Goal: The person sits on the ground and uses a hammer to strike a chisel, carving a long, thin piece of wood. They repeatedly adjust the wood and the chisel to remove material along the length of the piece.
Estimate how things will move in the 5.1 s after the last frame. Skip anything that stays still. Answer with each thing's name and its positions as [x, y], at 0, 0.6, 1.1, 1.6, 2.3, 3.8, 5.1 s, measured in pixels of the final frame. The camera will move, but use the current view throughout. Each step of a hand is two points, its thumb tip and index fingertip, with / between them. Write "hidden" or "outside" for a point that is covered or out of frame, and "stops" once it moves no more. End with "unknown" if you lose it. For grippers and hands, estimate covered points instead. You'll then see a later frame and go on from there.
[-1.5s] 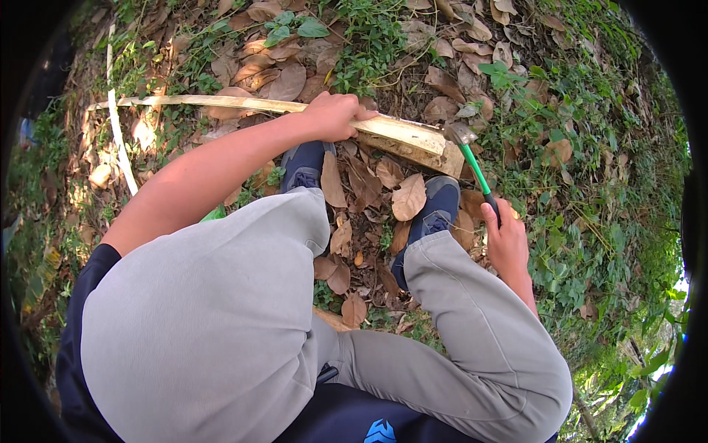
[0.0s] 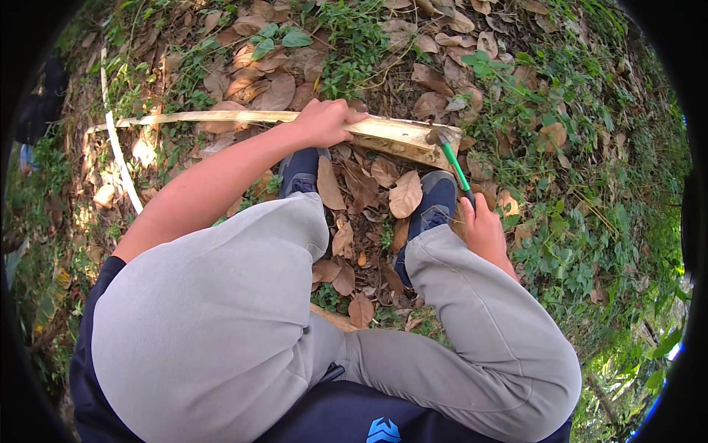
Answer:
claw hammer with green and black handle: [455, 164] [454, 165] [453, 166] [460, 170] [462, 166] [476, 172] [436, 191]
right hand: [464, 200]/[473, 209] [460, 200]/[466, 201] [461, 201]/[465, 200] [463, 202]/[467, 199] [467, 201]/[469, 201] [470, 209]/[469, 207] [451, 220]/[456, 213]

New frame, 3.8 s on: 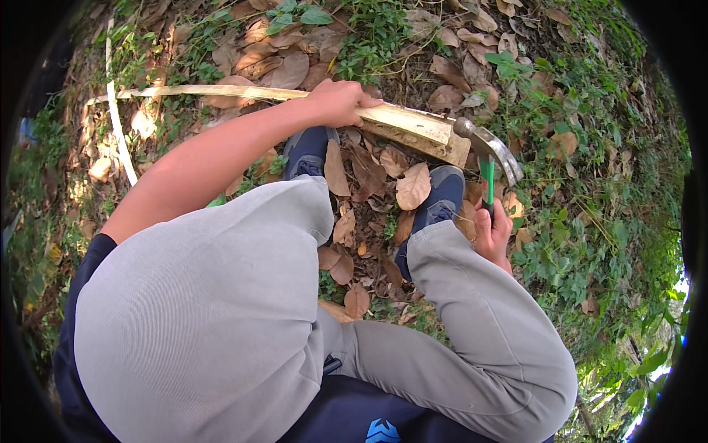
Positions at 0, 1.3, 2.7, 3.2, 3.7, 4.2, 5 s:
claw hammer with green and black handle: [488, 172] [445, 186] [481, 168] [468, 181] [471, 171] [463, 169] [508, 138]
left hand: [358, 125]/[380, 106] [359, 126]/[381, 105] [359, 125]/[380, 105] [358, 125]/[381, 105] [358, 125]/[381, 104] [359, 125]/[381, 105] [380, 122]/[382, 106]
right hand: [478, 207]/[477, 205] [458, 217]/[463, 210] [479, 207]/[477, 206] [471, 211]/[471, 207] [476, 205]/[475, 204] [471, 204]/[471, 201] [509, 179]/[488, 173]

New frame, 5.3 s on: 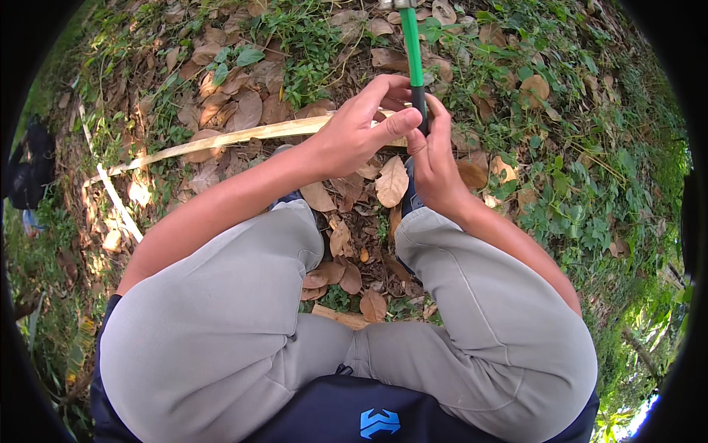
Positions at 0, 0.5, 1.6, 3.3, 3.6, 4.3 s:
claw hammer with green and black handle: [413, 55] [312, 29] [319, 129] [324, 129] [327, 126] [320, 128]
left hand: [414, 110]/[413, 90] [322, 59]/[324, 66] [307, 146]/[297, 142] [313, 143]/[299, 139] stops
right hand: [410, 128]/[418, 94] [394, 120]/[406, 96] [408, 145]/[416, 110] [407, 146]/[416, 112] unknown

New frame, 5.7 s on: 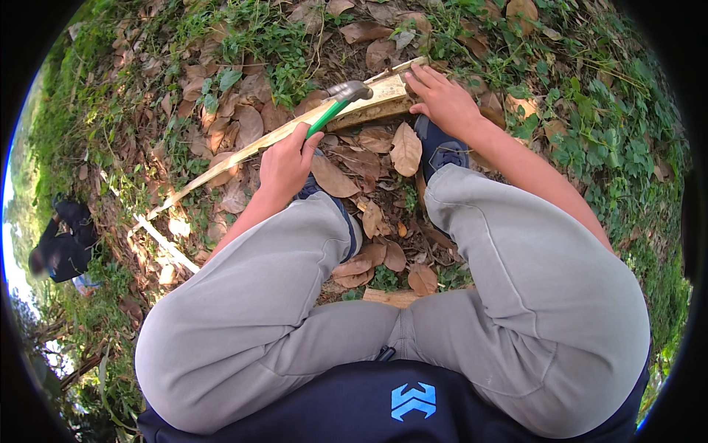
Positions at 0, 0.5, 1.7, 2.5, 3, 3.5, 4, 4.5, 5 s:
claw hammer with green and black handle: [326, 115] [323, 116] [326, 125] [305, 121] [317, 121] [311, 63] [355, 24] [440, 93] [454, 91]
left hand: [318, 136]/[308, 134] [315, 135]/[307, 131] [317, 143]/[309, 138] [307, 138]/[296, 134] [309, 139]/[298, 136] [305, 96]/[306, 101] [396, 117]/[360, 56] [330, 123]/[332, 102] [333, 121]/[334, 101]

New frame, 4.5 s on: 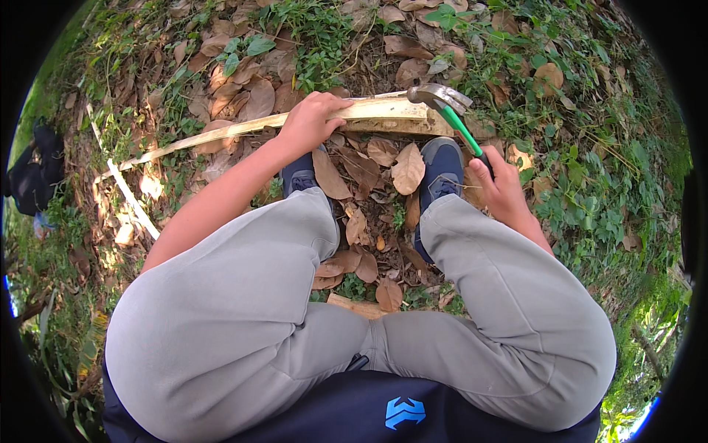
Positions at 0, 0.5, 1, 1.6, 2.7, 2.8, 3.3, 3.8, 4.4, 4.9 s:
claw hammer with green and black handle: [459, 127] [474, 129] [487, 137] [455, 129] [449, 147] [475, 152] [489, 136] [484, 138] [442, 130] [445, 132]
right hand: [471, 162]/[477, 158] [473, 156]/[475, 154] [482, 162]/[477, 160] [471, 158]/[470, 165] [468, 170]/[468, 171] [479, 173]/[474, 171] [482, 161]/[476, 167] [479, 159]/[471, 168] stops

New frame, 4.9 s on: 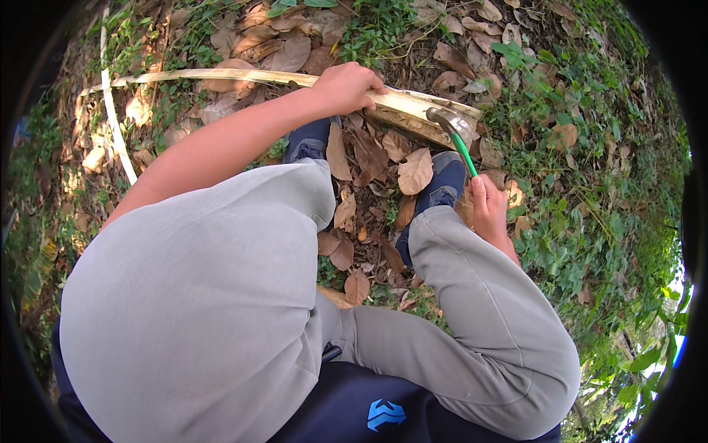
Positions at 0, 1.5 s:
long thin pale wood strip: [282, 78] [298, 78]
left hand: [370, 108]/[381, 93] [393, 108]/[390, 96]
right hand: [477, 177]/[473, 189] [473, 166]/[478, 172]

